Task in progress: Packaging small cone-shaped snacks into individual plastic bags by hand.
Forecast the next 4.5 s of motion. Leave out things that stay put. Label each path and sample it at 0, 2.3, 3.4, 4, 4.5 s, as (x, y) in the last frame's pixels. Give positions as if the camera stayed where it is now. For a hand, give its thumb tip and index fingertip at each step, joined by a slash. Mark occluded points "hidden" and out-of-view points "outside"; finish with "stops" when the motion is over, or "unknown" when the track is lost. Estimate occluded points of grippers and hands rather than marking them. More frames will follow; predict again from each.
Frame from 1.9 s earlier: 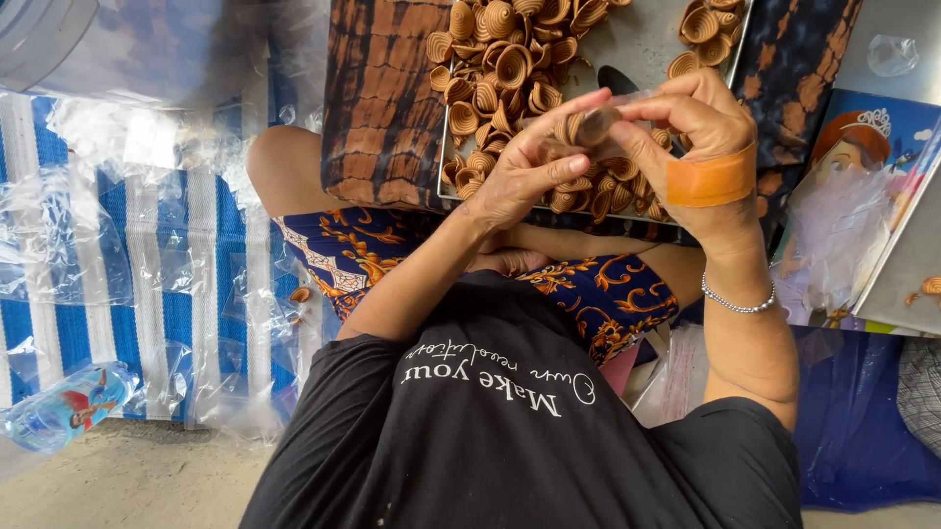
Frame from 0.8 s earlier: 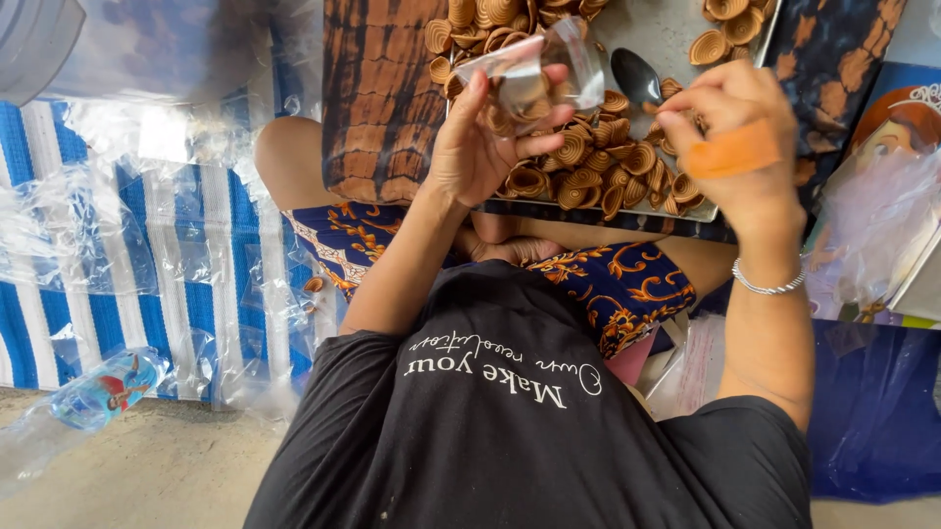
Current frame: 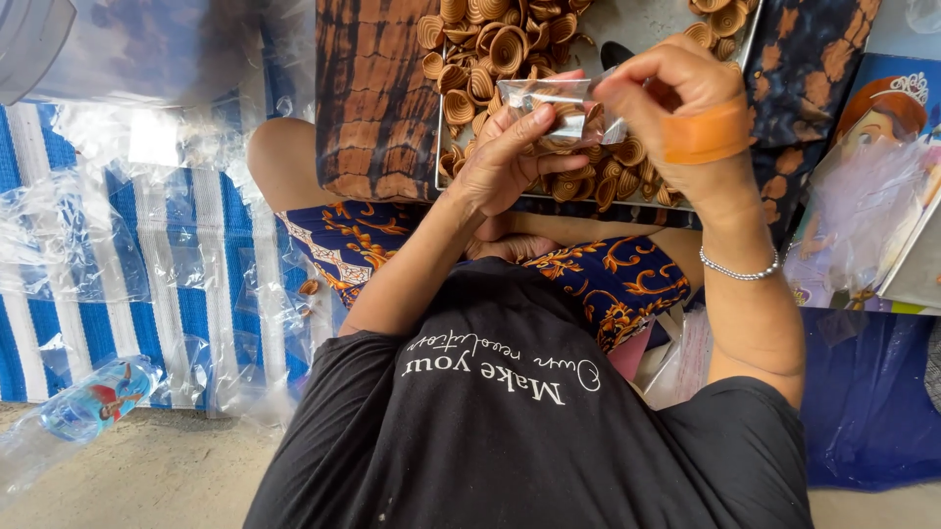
small clear zip bag: hidden hidden (503, 171) (581, 173) (576, 179)
small clear zip bag: hidden hidden hidden (291, 67) (349, 120)
left hand: (552, 115)/(579, 77) (276, 36)/(276, 44) (473, 171)/(449, 177) (360, 93)/(245, 16) (549, 177)/(560, 169)

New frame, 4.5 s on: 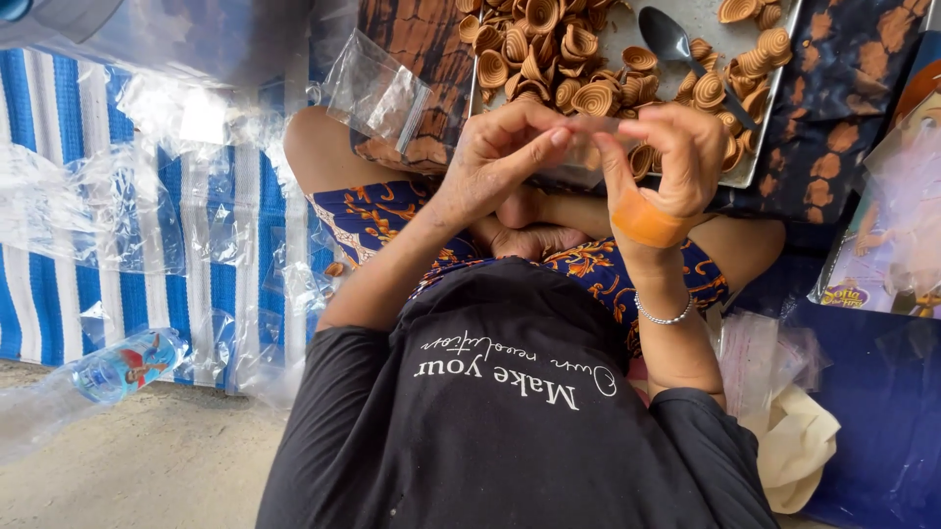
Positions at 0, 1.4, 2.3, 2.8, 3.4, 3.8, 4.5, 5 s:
small clear zip bag: (588, 144) (599, 108) (594, 116) (565, 137) (572, 103) (594, 129) (552, 114) (551, 127)
left hand: (561, 140)/(573, 134) (605, 173)/(598, 124) (581, 169)/(577, 147) (541, 145)/(539, 151) (553, 142)/(546, 153) (586, 160)/(568, 160) (581, 146)/(601, 103) (544, 101)/(574, 53)
right hand: (597, 131)/(619, 129) (613, 140)/(614, 114) (607, 168)/(635, 112) (599, 166)/(604, 129) (573, 184)/(566, 157) (595, 155)/(581, 135) (622, 164)/(571, 110) (634, 158)/(557, 114)

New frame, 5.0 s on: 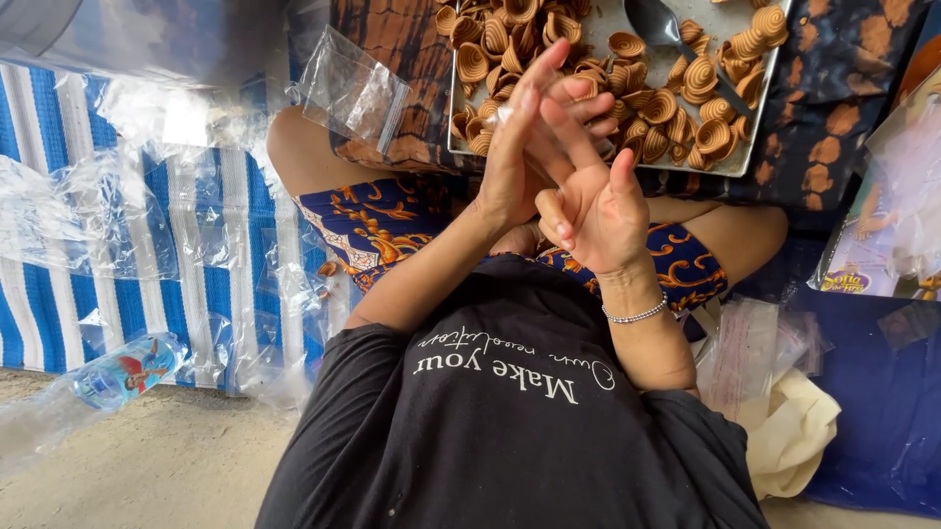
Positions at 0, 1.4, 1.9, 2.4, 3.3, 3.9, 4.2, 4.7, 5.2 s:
small clear zip bag: (541, 121) (436, 79) (472, 69) (502, 42) (533, 16) outside outside outside outside
black spoon: (670, 38) (709, 47) (618, 73) (677, 36) outside (604, 9) outside outside outside
spoonful of cone snacks: hidden hidden hidden (656, 35) (531, 27) outside outside outside hidden
left hand: (532, 95)/(563, 41) (382, 33)/(410, 12) (421, 21)/(447, 10) outside outside outside outside outside outside
right hand: (629, 152)/(548, 106) (740, 48)/(736, 42) (628, 78)/(625, 74) (711, 47)/(705, 38) (640, 1)/outside (624, 5)/outside outside outside outside

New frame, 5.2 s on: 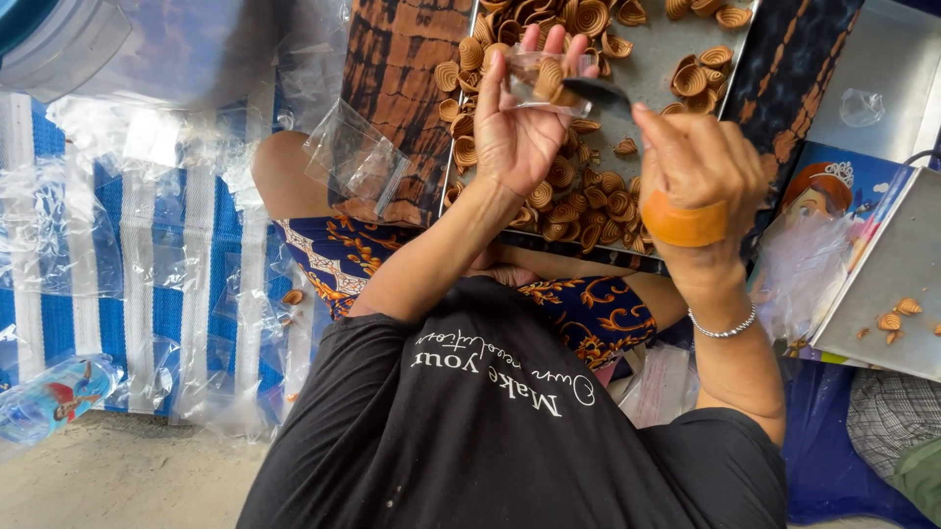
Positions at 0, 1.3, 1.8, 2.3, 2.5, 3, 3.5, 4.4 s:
small clear zip bag: (544, 82) (569, 101) (584, 103) (601, 132) (586, 122) (582, 128) (583, 126) (575, 142)
black spoon: (606, 96) (638, 142) (658, 151) (663, 155) (665, 156) (670, 161) (660, 149) (643, 128)
left hand: (497, 55)/(537, 29) (530, 79)/(570, 27) (569, 96)/(582, 44) (574, 111)/(603, 83) (572, 111)/(595, 88) (579, 132)/(595, 78) (587, 136)/(603, 83) (586, 157)/(603, 103)
right hand: (650, 118)/(642, 106) (592, 137)/(608, 108) (608, 123)/(615, 97) (643, 116)/(642, 108) (636, 116)/(640, 115) (616, 131)/(625, 120) (630, 146)/(639, 113) (608, 142)/(602, 132)

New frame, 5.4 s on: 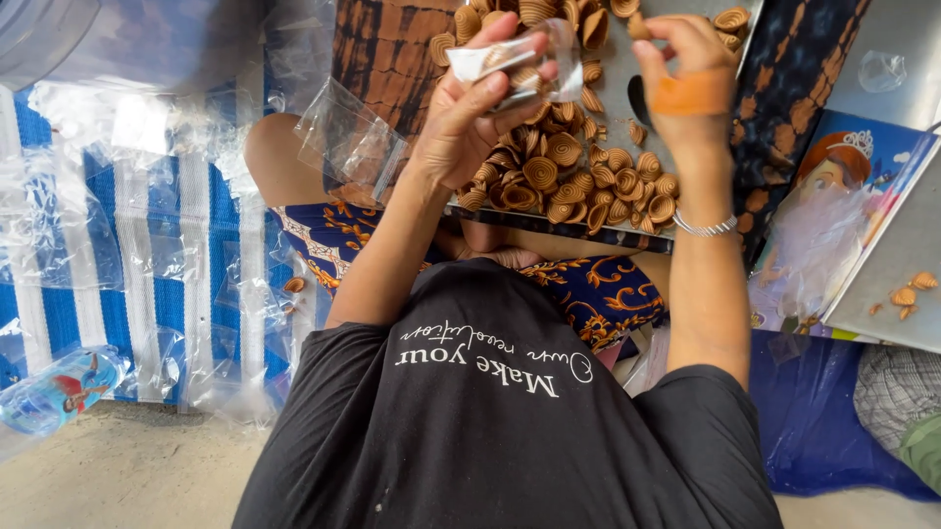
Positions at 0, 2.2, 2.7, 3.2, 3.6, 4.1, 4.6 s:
small clear zip bag: (353, 135) (353, 135) (353, 135) (361, 129) (460, 126) (473, 128) (478, 123)
left hand: (508, 86)/(513, 22) (470, 97)/(511, 54) (345, 77)/(327, 29) (333, 98)/(328, 85) (432, 130)/(437, 104) (465, 160)/(457, 107) (433, 127)/(436, 110)

